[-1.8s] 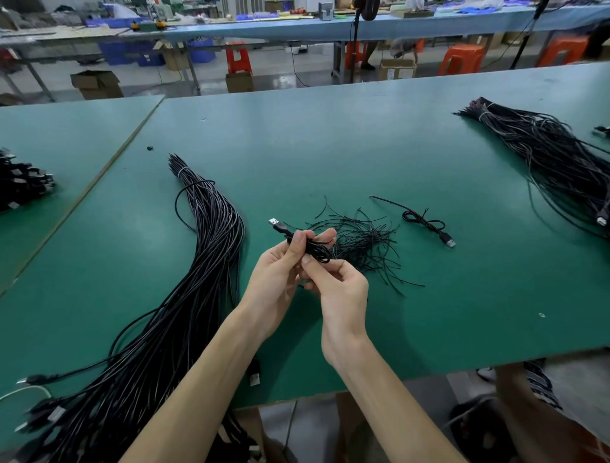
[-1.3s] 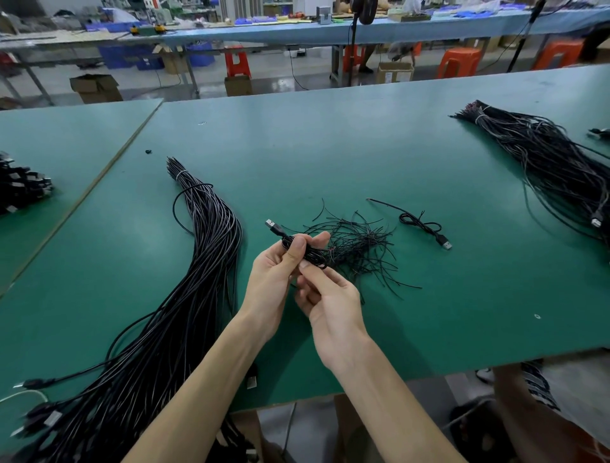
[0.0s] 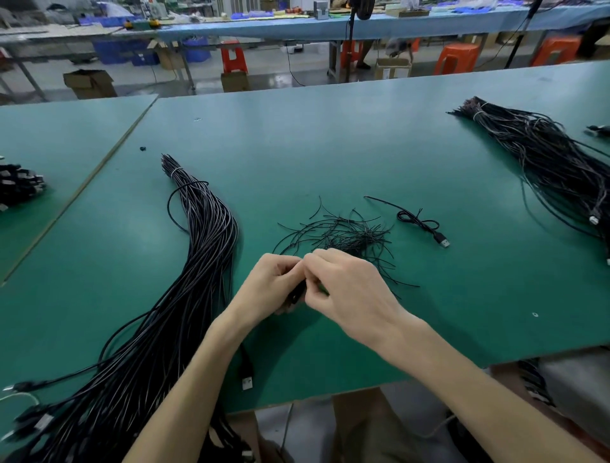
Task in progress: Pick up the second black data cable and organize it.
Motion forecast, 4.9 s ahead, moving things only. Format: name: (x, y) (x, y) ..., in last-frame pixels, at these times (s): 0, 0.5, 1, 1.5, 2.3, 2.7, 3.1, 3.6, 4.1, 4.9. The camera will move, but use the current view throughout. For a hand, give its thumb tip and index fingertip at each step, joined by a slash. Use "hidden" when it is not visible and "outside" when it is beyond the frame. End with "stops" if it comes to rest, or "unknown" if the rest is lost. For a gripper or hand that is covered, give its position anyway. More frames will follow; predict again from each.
black USB data cable: (297, 291) (326, 266) (315, 275) (314, 263) (306, 282) (307, 271) (312, 267) (313, 264) (309, 262) (313, 268)
left hand: (309, 261)/(298, 291) (318, 277)/(334, 256) (318, 260)/(322, 280) (303, 258)/(317, 238) (314, 259)/(302, 285) (311, 253)/(302, 280) (311, 262)/(308, 271) (304, 267)/(309, 264) (304, 254)/(315, 253) (307, 255)/(317, 250)
right hand: (312, 276)/(318, 282) (333, 265)/(348, 269) (328, 276)/(339, 282) (329, 271)/(336, 273) (313, 280)/(324, 288) (314, 273)/(324, 283) (326, 262)/(319, 267) (322, 264)/(318, 263) (320, 269)/(305, 267) (322, 270)/(301, 277)

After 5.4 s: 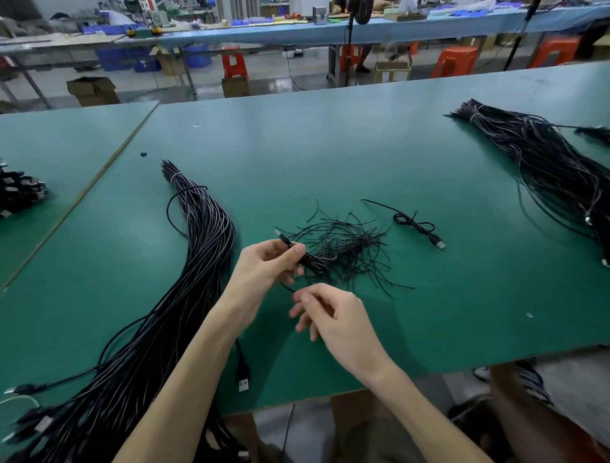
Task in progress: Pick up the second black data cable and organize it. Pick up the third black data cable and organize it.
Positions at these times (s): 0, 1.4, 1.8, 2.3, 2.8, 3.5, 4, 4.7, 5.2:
black USB data cable: (310, 261) (402, 222) stops
black USB data cable: hidden hidden hidden (235, 304) (254, 344) (293, 216) (268, 166) (316, 301) (276, 298)
left hand: (302, 249)/(302, 255) (229, 250)/(212, 228) (211, 247)/(198, 239) (227, 257)/(196, 234) (218, 251)/(201, 240) (239, 238)/(244, 233) (252, 228)/(265, 227) (342, 305)/(353, 289) (246, 213)/(272, 228)
right hand: (306, 293)/(295, 303) (297, 301)/(290, 308) (232, 314)/(257, 305) (239, 307)/(252, 311) (258, 351)/(259, 355) (344, 229)/(318, 233) (356, 192)/(341, 177) (342, 243)/(346, 249) (297, 272)/(300, 283)

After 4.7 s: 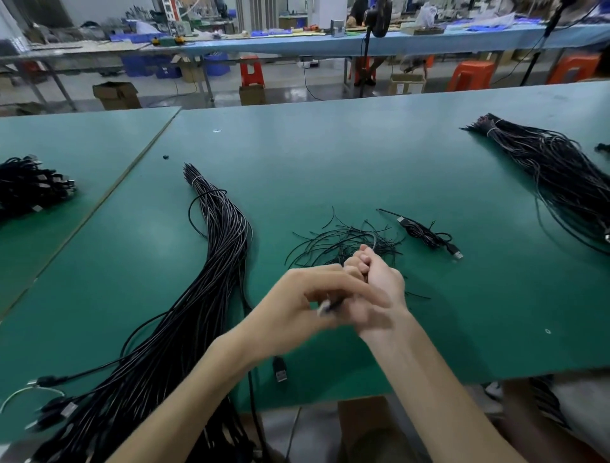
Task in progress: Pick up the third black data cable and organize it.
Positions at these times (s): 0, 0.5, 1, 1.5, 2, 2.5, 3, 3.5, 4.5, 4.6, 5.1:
black USB data cable: (334, 305) (294, 301) (292, 288) (290, 287) (291, 282) (299, 266) (294, 273) (284, 258) (290, 255) (288, 255) (281, 257)
left hand: (361, 310)/(372, 294) (267, 217)/(292, 233) (263, 218)/(274, 236) (270, 226)/(274, 252) (283, 233)/(268, 265) (309, 249)/(306, 289) (304, 241)/(324, 259) (276, 226)/(308, 235) (273, 225)/(308, 232) (273, 224)/(305, 233) (264, 225)/(289, 236)
right hand: (360, 250)/(364, 256) (314, 276)/(317, 287) (306, 277)/(313, 294) (297, 288)/(294, 294) (295, 273)/(306, 279) (312, 263)/(327, 275) (316, 240)/(310, 259) (291, 267)/(286, 288) (291, 271)/(292, 278) (295, 270)/(293, 276) (296, 275)/(302, 275)

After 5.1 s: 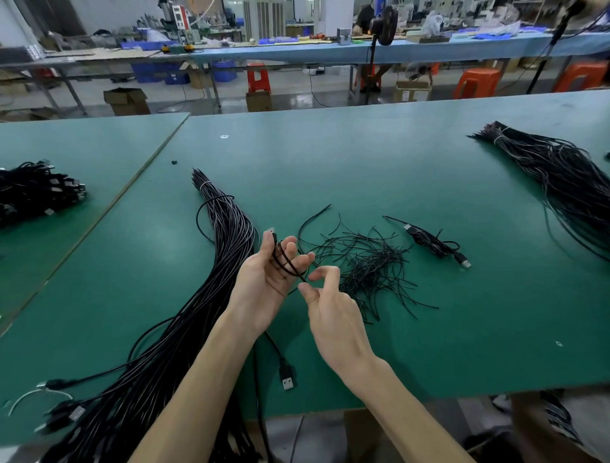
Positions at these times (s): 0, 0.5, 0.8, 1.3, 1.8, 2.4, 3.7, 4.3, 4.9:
black USB data cable: (289, 263) (290, 264) (303, 275) (297, 267) (279, 262) (274, 260) (287, 257) (298, 259) (295, 263)
left hand: (272, 231)/(297, 242) (265, 229)/(278, 251) (291, 232)/(282, 278) (293, 236)/(314, 280) (266, 233)/(301, 253) (246, 231)/(248, 261) (276, 231)/(311, 252) (295, 244)/(320, 243) (276, 241)/(276, 255)
right hand: (303, 282)/(309, 282) (296, 290)/(297, 308) (302, 288)/(341, 282) (303, 236)/(315, 259) (288, 271)/(291, 294) (289, 282)/(303, 296) (293, 270)/(285, 293) (301, 273)/(296, 298) (327, 274)/(327, 284)

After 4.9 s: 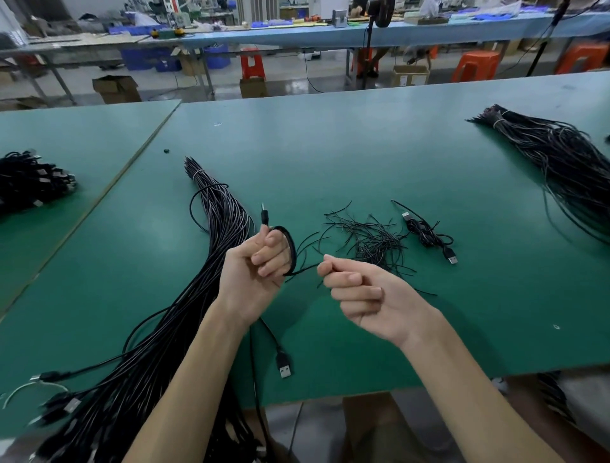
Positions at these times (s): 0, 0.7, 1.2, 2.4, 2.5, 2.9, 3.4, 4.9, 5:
black USB data cable: (290, 251) (320, 255) (309, 250) (308, 261) (305, 254) (321, 267) stops
left hand: (270, 228)/(271, 243) (320, 255)/(317, 276) (304, 240)/(325, 253) (308, 241)/(319, 254) (296, 235)/(307, 246) (313, 247)/(319, 259) (318, 250)/(322, 272) (316, 251)/(324, 265) (317, 251)/(326, 266)
right hand: (323, 262)/(323, 272) (340, 259)/(327, 272) (315, 258)/(298, 268) (320, 262)/(313, 280) (338, 260)/(327, 281) (334, 257)/(320, 245) (340, 260)/(330, 250) (312, 275)/(325, 270) (314, 275)/(329, 272)

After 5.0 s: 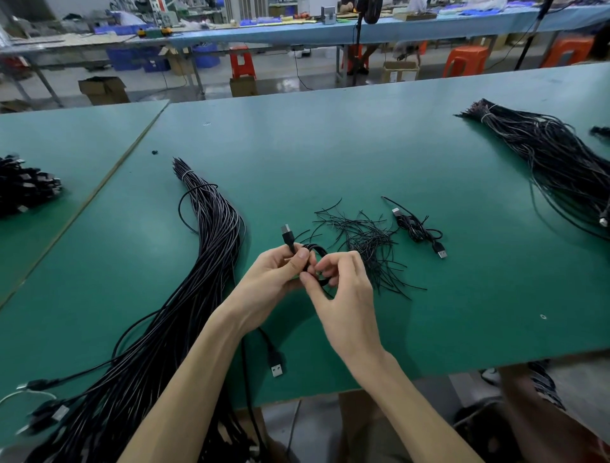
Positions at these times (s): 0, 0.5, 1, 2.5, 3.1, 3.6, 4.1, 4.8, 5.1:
black USB data cable: (314, 263) (311, 259) (309, 260) (301, 262) (302, 267) (287, 264) (282, 262) (278, 260) (288, 264)
thin black twist tie: hidden hidden hidden hidden hidden (372, 242) (332, 248) (306, 248) (298, 253)
left hand: (307, 250)/(316, 263) (307, 244)/(316, 261) (305, 244)/(314, 261) (301, 250)/(312, 256) (298, 251)/(311, 257) (292, 244)/(304, 252) (292, 238)/(292, 257) (276, 224)/(281, 248) (289, 232)/(300, 252)
right hand: (305, 274)/(319, 269) (312, 274)/(315, 280) (315, 281)/(319, 285) (307, 278)/(312, 277) (369, 254)/(373, 258) (377, 240)/(380, 245) (347, 237)/(344, 242) (306, 253)/(308, 246) (295, 261)/(292, 256)

